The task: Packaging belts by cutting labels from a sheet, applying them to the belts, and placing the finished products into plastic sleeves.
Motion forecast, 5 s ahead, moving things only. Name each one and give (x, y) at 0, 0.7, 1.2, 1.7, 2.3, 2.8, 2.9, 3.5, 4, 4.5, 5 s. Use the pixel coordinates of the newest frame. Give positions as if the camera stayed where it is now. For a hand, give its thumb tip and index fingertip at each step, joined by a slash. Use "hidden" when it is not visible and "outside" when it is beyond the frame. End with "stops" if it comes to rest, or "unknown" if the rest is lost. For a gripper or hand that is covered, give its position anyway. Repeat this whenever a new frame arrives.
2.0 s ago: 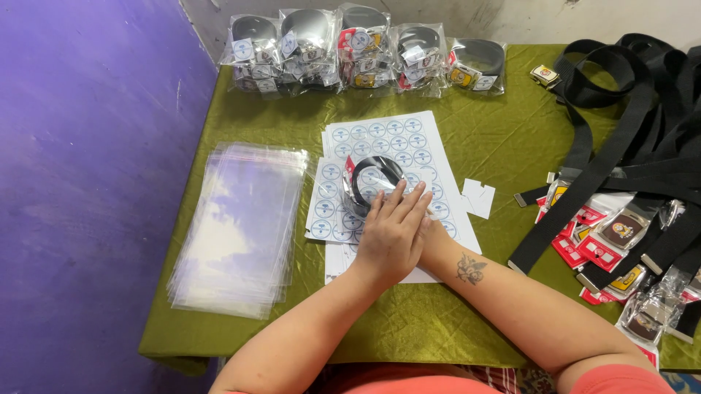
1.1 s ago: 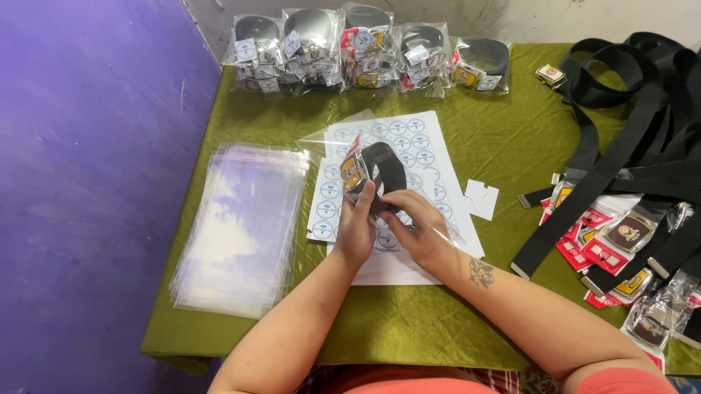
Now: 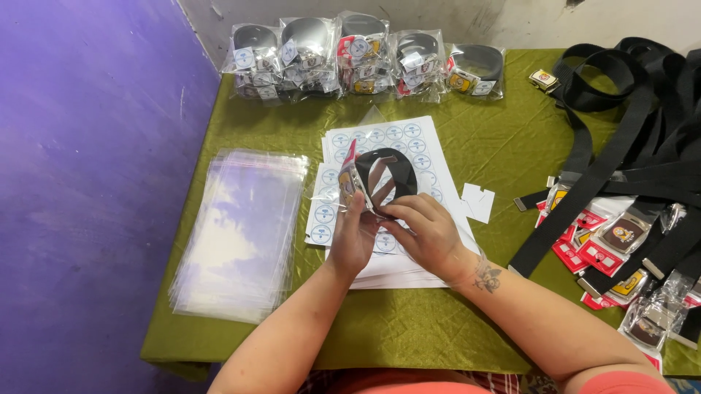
coiled black belt with buckle and red tag: (379, 181) (338, 167) (353, 165) (414, 150) (381, 174) (374, 172) (382, 176) (382, 186) (398, 171) (391, 181) (391, 181)
clear plastic sleeve: (392, 188) (381, 169) (386, 179) (462, 111) (378, 137) (362, 137) (376, 142) (397, 158) (424, 159) (426, 168) (423, 171)
left hand: (361, 192)/(354, 159) (319, 175)/(330, 160) (326, 185)/(358, 170) (344, 183)/(333, 153) (352, 175)/(350, 161) (332, 170)/(346, 164) (341, 170)/(352, 162) (348, 172)/(357, 169) (341, 170)/(330, 165) (350, 184)/(334, 168) (377, 200)/(349, 165)
right hand: (382, 220)/(383, 206) (412, 185)/(405, 173) (372, 222)/(367, 202) (434, 171)/(431, 153) (416, 194)/(413, 164) (417, 178)/(418, 168) (415, 183)/(415, 160) (412, 181)/(411, 164) (430, 164)/(430, 170) (432, 174)/(426, 162) (473, 152)/(494, 126)

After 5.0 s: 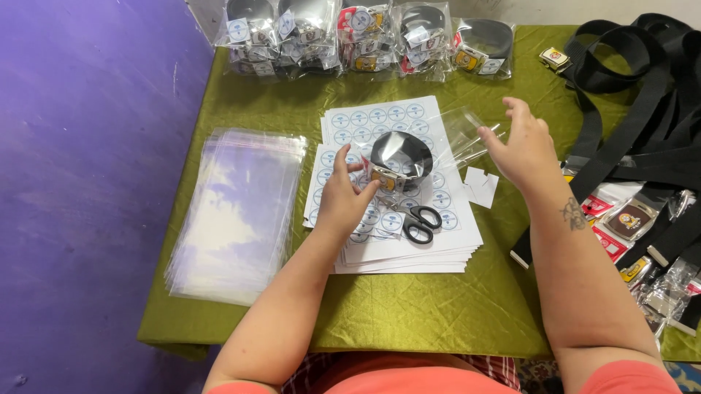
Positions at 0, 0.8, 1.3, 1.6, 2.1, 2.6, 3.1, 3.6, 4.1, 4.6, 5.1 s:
coiled black belt with buckle and red tag: (400, 162) (400, 162) (400, 162) (400, 162) (400, 162) (381, 150) (366, 154) (365, 139) (383, 151) (392, 163) (387, 166)
clear plastic sleeve: (425, 153) (417, 166) (420, 166) (419, 167) (418, 172) (401, 141) (399, 133) (421, 125) (432, 142) (441, 162) (432, 168)
left hand: (377, 184)/(348, 147) (357, 168)/(350, 162) (352, 170)/(350, 167) (353, 170)/(351, 170) (352, 170)/(350, 173) (345, 157)/(351, 162) (344, 153)/(362, 140) (339, 155)/(342, 132) (352, 157)/(353, 134) (361, 167)/(360, 134) (366, 167)/(360, 132)
right hand: (478, 134)/(500, 107) (480, 167)/(483, 173) (476, 150)/(483, 142) (483, 127)/(490, 122) (462, 155)/(461, 148) (451, 102)/(459, 84) (491, 80)/(498, 76) (544, 93)/(500, 114) (513, 127)/(475, 111) (438, 171)/(419, 138) (410, 169)/(399, 154)

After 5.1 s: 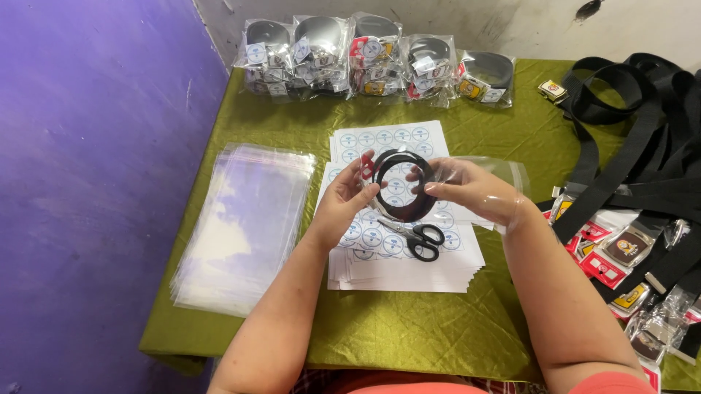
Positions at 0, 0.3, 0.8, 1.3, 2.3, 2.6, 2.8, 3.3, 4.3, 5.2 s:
coiled black belt with buckle and red tag: (401, 185) (405, 183) (402, 190) (410, 200) (409, 208) (414, 201) (415, 199) (422, 182) (379, 179) (386, 167)
clear plastic sleeve: (440, 188) (439, 188) (433, 192) (438, 202) (441, 208) (442, 204) (444, 203) (451, 190) (401, 187) (403, 184)
left hand: (377, 185)/(372, 152) (349, 174)/(360, 162) (361, 174)/(362, 164) (377, 184)/(379, 173) (382, 187)/(379, 156) (366, 177)/(376, 168) (365, 176)/(371, 180) (342, 167)/(350, 175) (350, 174)/(359, 175) (392, 187)/(370, 169)
right hand: (420, 189)/(409, 174) (423, 182)/(409, 170) (418, 178)/(406, 159) (418, 192)/(400, 160) (410, 193)/(393, 178) (420, 181)/(406, 169) (422, 178)/(408, 167) (435, 159)/(424, 149) (409, 175)/(401, 155) (388, 193)/(389, 182)

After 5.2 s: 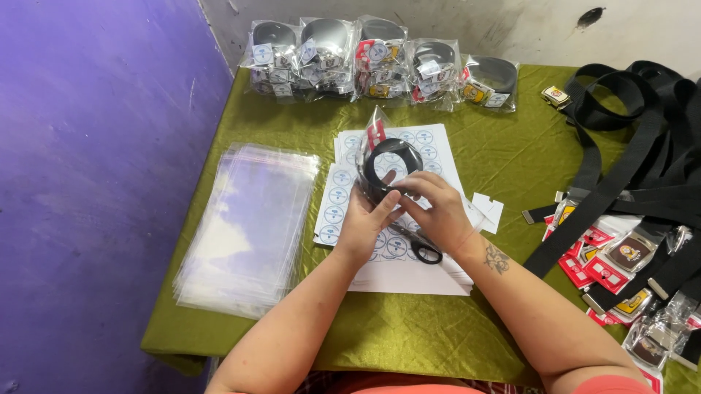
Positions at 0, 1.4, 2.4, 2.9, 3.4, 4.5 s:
coiled black belt with buckle and red tag: (391, 170) (395, 162) (393, 180) (389, 186) (365, 149) (392, 170)
clear plastic sleeve: (407, 186) (420, 194) (424, 196) (433, 191) (398, 125) (422, 159)
left hand: (397, 189)/(375, 171) (453, 248)/(453, 252) (359, 178)/(354, 174) (364, 169)/(376, 179) (336, 159)/(343, 145) (364, 174)/(350, 159)
right hand: (393, 196)/(394, 184) (402, 185)/(400, 181) (403, 202)/(400, 173) (412, 212)/(402, 167) (465, 152)/(467, 125) (411, 181)/(410, 173)

